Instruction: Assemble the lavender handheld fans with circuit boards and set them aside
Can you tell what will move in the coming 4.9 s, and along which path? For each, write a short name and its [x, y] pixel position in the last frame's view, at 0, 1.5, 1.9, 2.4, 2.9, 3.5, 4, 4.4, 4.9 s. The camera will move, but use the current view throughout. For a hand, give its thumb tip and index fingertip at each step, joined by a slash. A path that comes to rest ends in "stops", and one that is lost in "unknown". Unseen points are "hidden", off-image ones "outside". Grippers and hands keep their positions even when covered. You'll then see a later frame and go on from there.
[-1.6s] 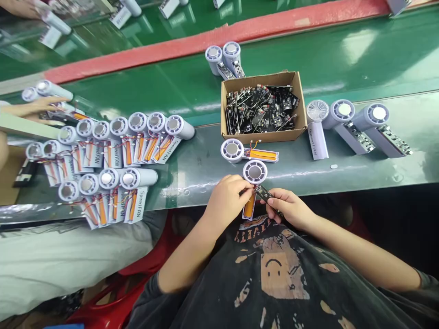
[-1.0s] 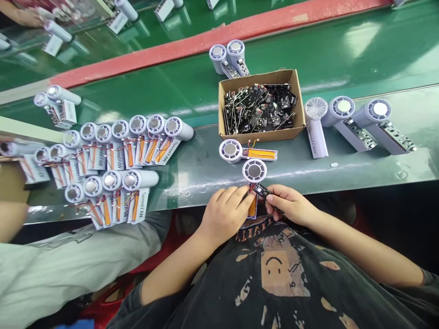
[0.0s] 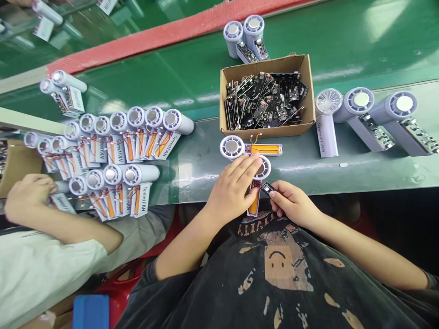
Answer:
lavender handheld fan: [258, 183] [261, 184] [269, 189] [266, 186] [266, 186] [275, 188] [276, 189] [280, 188] [283, 191]
black circuit board: [268, 189] [269, 186] [279, 188] [276, 188] [275, 188] [288, 190] [288, 195] stops
left hand: [254, 184]/[263, 161] [246, 185]/[261, 171] [263, 182]/[265, 167] [264, 186]/[263, 170] [264, 190]/[265, 168] [271, 189]/[277, 184] [273, 192]/[282, 187] [278, 191]/[289, 187] unknown
right hand: [266, 194]/[272, 199] [271, 188]/[275, 197] [281, 190]/[278, 184] [281, 192]/[276, 183] [275, 192]/[273, 182] [304, 197]/[299, 187] [299, 202]/[297, 194] [299, 202]/[297, 194] [287, 206]/[290, 192]

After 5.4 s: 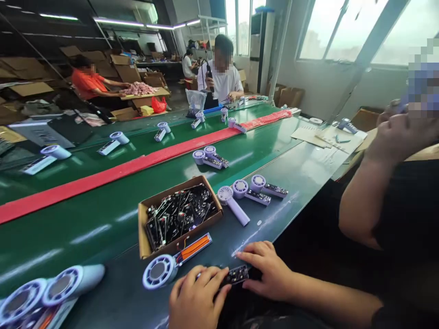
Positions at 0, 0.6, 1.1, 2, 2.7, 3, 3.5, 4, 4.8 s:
lavender handheld fan: [226, 277] [229, 276] [208, 286] [177, 285] [130, 248] [141, 243] [158, 246] [168, 248] [140, 264]
black circuit board: [237, 275] [237, 276] [239, 274] [204, 277] [155, 271] [165, 267] [181, 271] [193, 268] [170, 274]
left hand: [220, 284]/[227, 273] [228, 280]/[232, 268] [235, 291]/[239, 274] outside/[186, 278] [117, 308]/[135, 260] [110, 308]/[139, 272] [139, 315]/[152, 290] outside/[166, 271] [138, 313]/[139, 264]
right hand: [241, 291]/[234, 263] [241, 277]/[239, 268] [241, 277]/[239, 269] [205, 297]/[192, 282] [163, 328]/outside [166, 327]/outside outside [153, 313]/[145, 295] outside/[164, 279]

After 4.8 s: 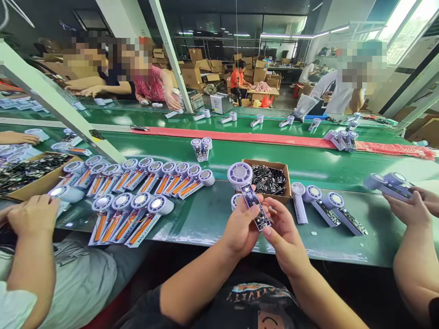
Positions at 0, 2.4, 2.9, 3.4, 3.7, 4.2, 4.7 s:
lavender handheld fan: [247, 189] [354, 209] stops
black circuit board: [255, 207] [360, 218] stops
lavender fan with circuit board: [198, 149] hidden hidden [252, 201] [259, 201] [260, 200] [264, 200]
lavender fan with circuit board: [206, 147] hidden [268, 237] [271, 214] [277, 213] stops

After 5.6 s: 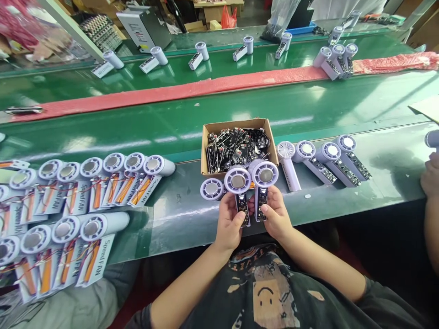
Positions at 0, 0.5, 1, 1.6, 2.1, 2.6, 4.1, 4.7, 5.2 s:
lavender fan with circuit board: [239, 191] [239, 190] [239, 189] [239, 190] [239, 190] [239, 191] [232, 222] [378, 154] [380, 147]
lavender fan with circuit board: [263, 185] [263, 184] [264, 185] [264, 186] [264, 186] [263, 186] [265, 200] [400, 154] [401, 151]
right hand: [261, 205]/[264, 186] [261, 208]/[265, 186] [260, 207]/[264, 187] [259, 208]/[265, 189] [260, 206]/[266, 188] [260, 207]/[265, 187] [249, 240]/[275, 198] [374, 163]/[391, 157] [338, 183]/[338, 169]

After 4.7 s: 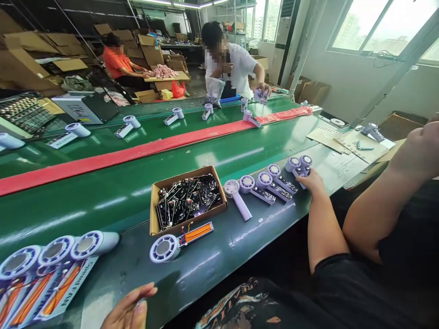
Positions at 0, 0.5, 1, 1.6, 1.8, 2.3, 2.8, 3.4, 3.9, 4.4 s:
lavender fan with orange battery: [178, 243] [178, 243] [178, 243] [187, 256] [195, 245] [177, 249] [182, 251] [201, 260] [191, 251] [183, 247]
black circuit board: hidden hidden hidden hidden [188, 202] [152, 254] [154, 272] [199, 250] [155, 276] [155, 275]
right hand: [296, 177]/[304, 170] [270, 201]/[266, 191] [206, 263]/[191, 264] [204, 230]/[197, 225] [198, 199]/[188, 202] [189, 229]/[169, 225] [195, 261]/[188, 270] [209, 252]/[205, 254] [200, 238]/[202, 241] [187, 267]/[181, 269]

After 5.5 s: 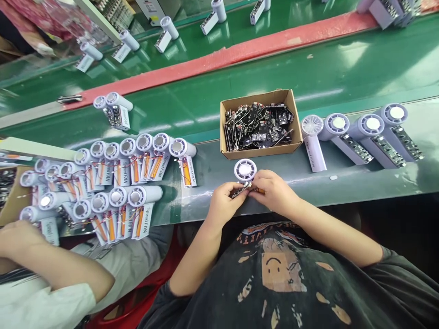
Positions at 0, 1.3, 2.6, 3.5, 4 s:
black circuit board: [238, 191] [237, 195] [244, 192] [244, 200] [238, 199]
left hand: [246, 191]/[245, 189] [238, 198]/[239, 186] [238, 199]/[247, 184] [240, 206]/[250, 200] [240, 204]/[244, 193]
right hand: [250, 192]/[250, 193] [253, 188]/[253, 195] [252, 186]/[255, 193] [265, 173]/[259, 170] [248, 187]/[241, 184]

